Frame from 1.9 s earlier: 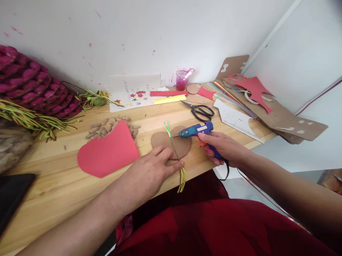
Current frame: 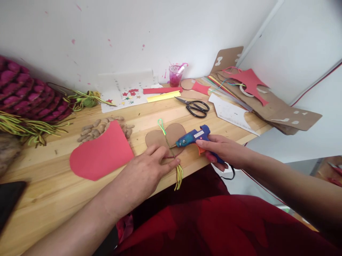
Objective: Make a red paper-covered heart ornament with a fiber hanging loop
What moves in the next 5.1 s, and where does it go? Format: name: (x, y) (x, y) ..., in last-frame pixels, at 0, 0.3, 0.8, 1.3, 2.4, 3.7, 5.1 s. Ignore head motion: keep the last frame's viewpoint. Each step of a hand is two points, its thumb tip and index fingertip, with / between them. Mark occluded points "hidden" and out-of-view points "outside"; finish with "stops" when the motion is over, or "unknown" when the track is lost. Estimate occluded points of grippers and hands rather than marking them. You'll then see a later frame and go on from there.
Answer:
blue hot glue gun: (197, 137) (191, 129) (205, 127) (226, 123) (228, 114) (183, 107) (183, 105)
red paper sheet with a rounded edge: (104, 154) (104, 154) (104, 154) (104, 154) (142, 154) (169, 144) (172, 142)
left hand: (162, 167)/(182, 161) (162, 167)/(180, 162) (163, 163)/(179, 143) (99, 140)/(90, 125) (123, 142)/(120, 131) (152, 133)/(150, 125) (153, 134)/(152, 126)
right hand: (195, 142)/(206, 151) (189, 133)/(197, 142) (204, 129)/(208, 141) (222, 127)/(225, 136) (218, 127)/(217, 126) (179, 123)/(179, 115) (179, 121)/(180, 113)

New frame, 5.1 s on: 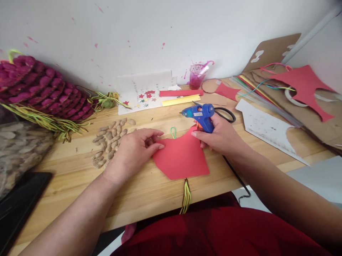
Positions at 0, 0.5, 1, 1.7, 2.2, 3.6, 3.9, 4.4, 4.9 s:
blue hot glue gun: (201, 114) (200, 115) (200, 115) (199, 115) (209, 112) (223, 120) stops
red paper sheet with a rounded edge: (182, 156) (181, 156) (181, 156) (183, 157) (189, 155) stops
left hand: (162, 144)/(163, 135) (162, 143)/(162, 134) (160, 144)/(162, 134) (168, 153)/(176, 147) (171, 163)/(190, 159) (177, 167)/(184, 151) (181, 182)/(189, 163) (182, 191)/(189, 172) (180, 150)/(183, 133)
right hand: (193, 133)/(196, 123) (193, 132)/(196, 123) (194, 132)/(196, 122) (194, 132)/(195, 122) (199, 126)/(203, 121) (208, 135)/(212, 128) stops

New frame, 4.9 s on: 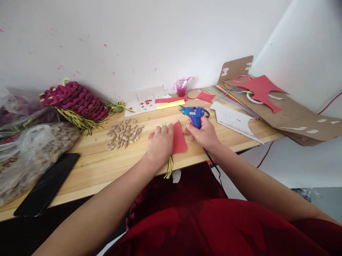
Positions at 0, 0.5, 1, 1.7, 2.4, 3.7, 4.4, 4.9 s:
blue hot glue gun: (194, 114) (195, 116) (191, 118) (190, 117) (189, 118) (191, 118) (205, 120) (204, 121)
red paper sheet with a rounded edge: (176, 139) (176, 139) (176, 139) (176, 139) (176, 139) (170, 138) (166, 134) (168, 136)
yellow-green fiber loop with tassel: (170, 167) (170, 167) (170, 167) (170, 167) (170, 167) (170, 167) (166, 161) (168, 164)
left hand: (167, 135)/(170, 124) (170, 134)/(172, 124) (165, 125)/(165, 123) (161, 119)/(160, 114) (165, 135)/(165, 127) (170, 153)/(169, 142) (158, 148)/(161, 145) (160, 152)/(163, 149)
right hand: (186, 124)/(189, 118) (185, 124)/(188, 123) (183, 126)/(185, 122) (182, 127)/(184, 121) (181, 128)/(183, 121) (183, 127)/(185, 124) (195, 129)/(198, 125) (193, 129)/(196, 126)

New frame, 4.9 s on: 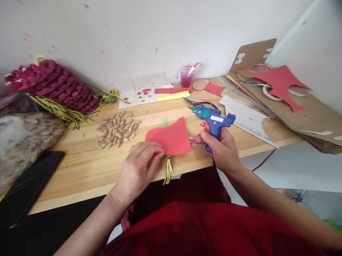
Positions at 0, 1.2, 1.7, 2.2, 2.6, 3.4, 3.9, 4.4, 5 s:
blue hot glue gun: (215, 121) (204, 114) (194, 102) (185, 104) (183, 109) (179, 111) (172, 120) (177, 119) (188, 130)
red paper sheet with a rounded edge: (170, 138) (171, 137) (169, 137) (167, 143) (161, 142) (159, 146) (155, 149) (152, 150) (157, 154)
yellow-green fiber loop with tassel: (169, 170) (169, 171) (158, 177) stops
left hand: (160, 155)/(163, 152) (161, 149)/(170, 141) (164, 147)/(160, 123) (162, 139)/(166, 129) (158, 133)/(163, 128) (152, 142)/(151, 132) (150, 140)/(157, 137) (145, 139)/(153, 142) (147, 142)/(157, 139)
right hand: (201, 130)/(204, 126) (192, 124)/(195, 123) (185, 113)/(186, 113) (179, 115)/(179, 114) (176, 119)/(177, 118) (173, 123)/(175, 126) (166, 134)/(167, 140) (172, 132)/(174, 134) (183, 143)/(185, 146)

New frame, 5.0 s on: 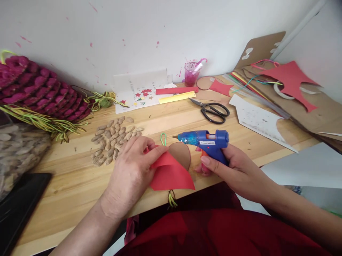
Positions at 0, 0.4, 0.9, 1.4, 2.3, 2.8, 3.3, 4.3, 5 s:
blue hot glue gun: (206, 142) (211, 148) (202, 145) (194, 143) (193, 142) (194, 143) (198, 148) (211, 168) (217, 177)
left hand: (154, 155)/(166, 151) (160, 163)/(172, 159) (152, 160)/(164, 156) (150, 161)/(162, 156) (150, 162)/(161, 155) (151, 161)/(161, 154) (154, 160)/(160, 155) (152, 163)/(159, 154) (157, 158)/(160, 150)
right hand: (202, 159)/(203, 160) (206, 164)/(205, 162) (200, 158)/(209, 167) (193, 153)/(211, 164) (193, 153)/(210, 162) (194, 153)/(212, 162) (198, 160)/(211, 168) (211, 182)/(222, 185) (220, 194)/(231, 199)

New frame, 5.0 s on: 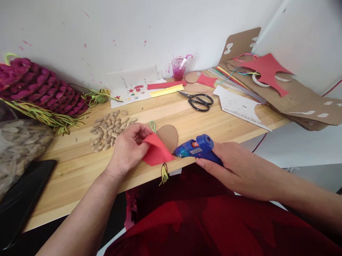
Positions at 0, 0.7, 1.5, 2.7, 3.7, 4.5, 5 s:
blue hot glue gun: (198, 149) (220, 119) (207, 117) (193, 104) (187, 102) (191, 106) (191, 104)
red paper sheet with a rounded edge: (157, 151) (167, 140) (168, 140) (168, 140) (168, 140) (159, 145) (158, 144)
yellow-green fiber loop with tassel: (164, 174) (164, 174) (164, 174) (164, 174) (164, 174) (152, 175) (153, 176)
left hand: (149, 140)/(151, 134) (161, 147)/(166, 135) (163, 147)/(165, 136) (173, 155)/(167, 137) (177, 166)/(168, 136) (151, 164)/(154, 149) (145, 164)/(152, 154)
right hand: (198, 160)/(209, 165) (218, 123)/(217, 134) (207, 120)/(206, 132) (182, 117)/(187, 117) (177, 113)/(181, 111) (180, 118)/(185, 114) (179, 117)/(184, 113)

